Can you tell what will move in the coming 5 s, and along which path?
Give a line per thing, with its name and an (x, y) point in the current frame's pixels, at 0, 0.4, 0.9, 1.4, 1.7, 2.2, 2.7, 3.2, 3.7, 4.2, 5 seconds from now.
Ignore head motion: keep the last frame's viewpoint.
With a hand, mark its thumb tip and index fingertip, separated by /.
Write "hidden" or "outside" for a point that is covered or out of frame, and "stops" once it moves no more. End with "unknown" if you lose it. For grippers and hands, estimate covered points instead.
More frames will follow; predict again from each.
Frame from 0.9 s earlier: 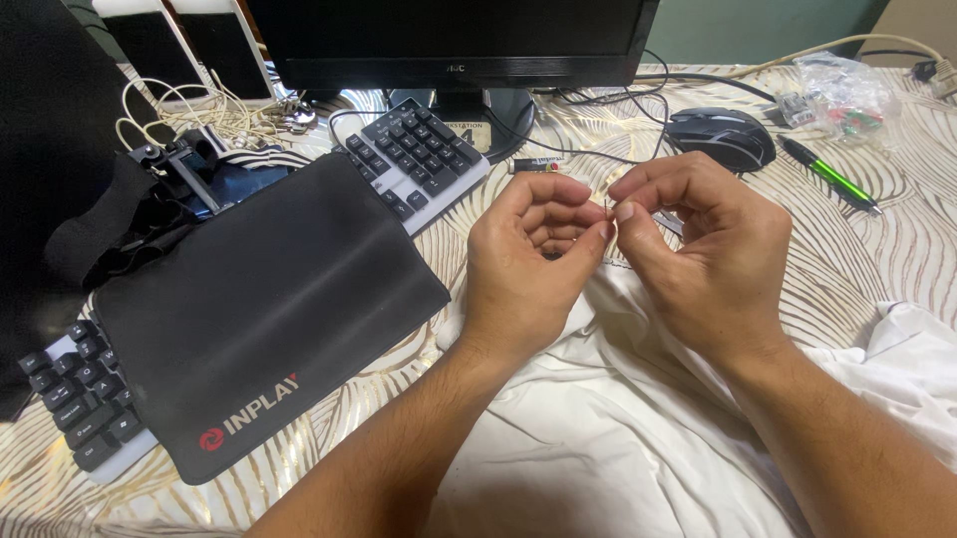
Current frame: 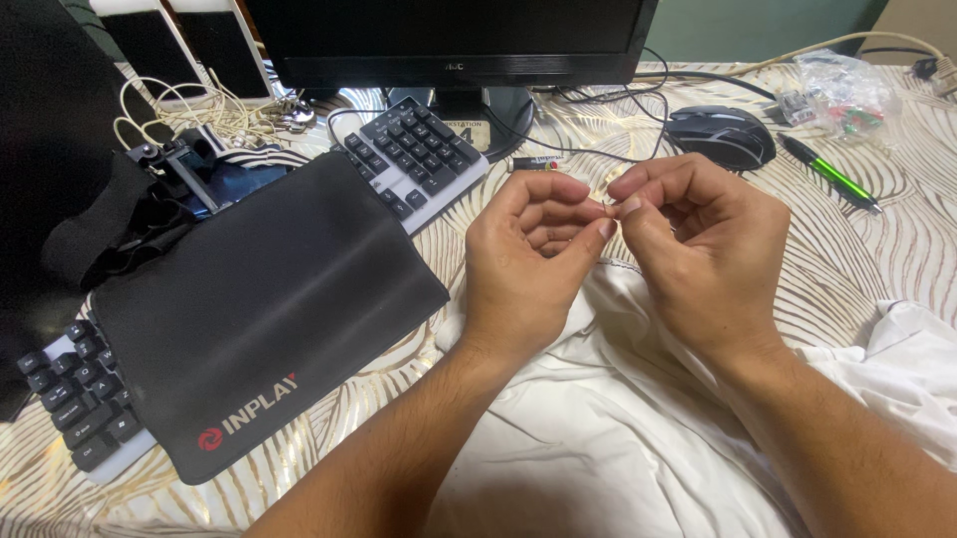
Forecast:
thin sewing thread: (615, 205) (615, 205) (614, 204) (613, 204) (613, 204) hidden hidden hidden hidden hidden (605, 167)
left hand: (607, 224)/(583, 193) (607, 224)/(583, 195) (608, 224)/(584, 197) (606, 225)/(582, 196) (608, 224)/(583, 197) (606, 223)/(581, 196) (607, 224)/(585, 197) (607, 222)/(584, 199) (602, 223)/(581, 191) (598, 230)/(592, 176) (528, 184)/(526, 144)
right hand: (630, 199)/(625, 199) (627, 200)/(622, 200) (627, 200)/(622, 200) (624, 200)/(620, 198) (622, 200)/(623, 196) (621, 202)/(622, 198) (623, 196)/(622, 194) (618, 198)/(618, 195) (614, 205)/(610, 196) (608, 209)/(610, 203) (757, 116)/(741, 138)

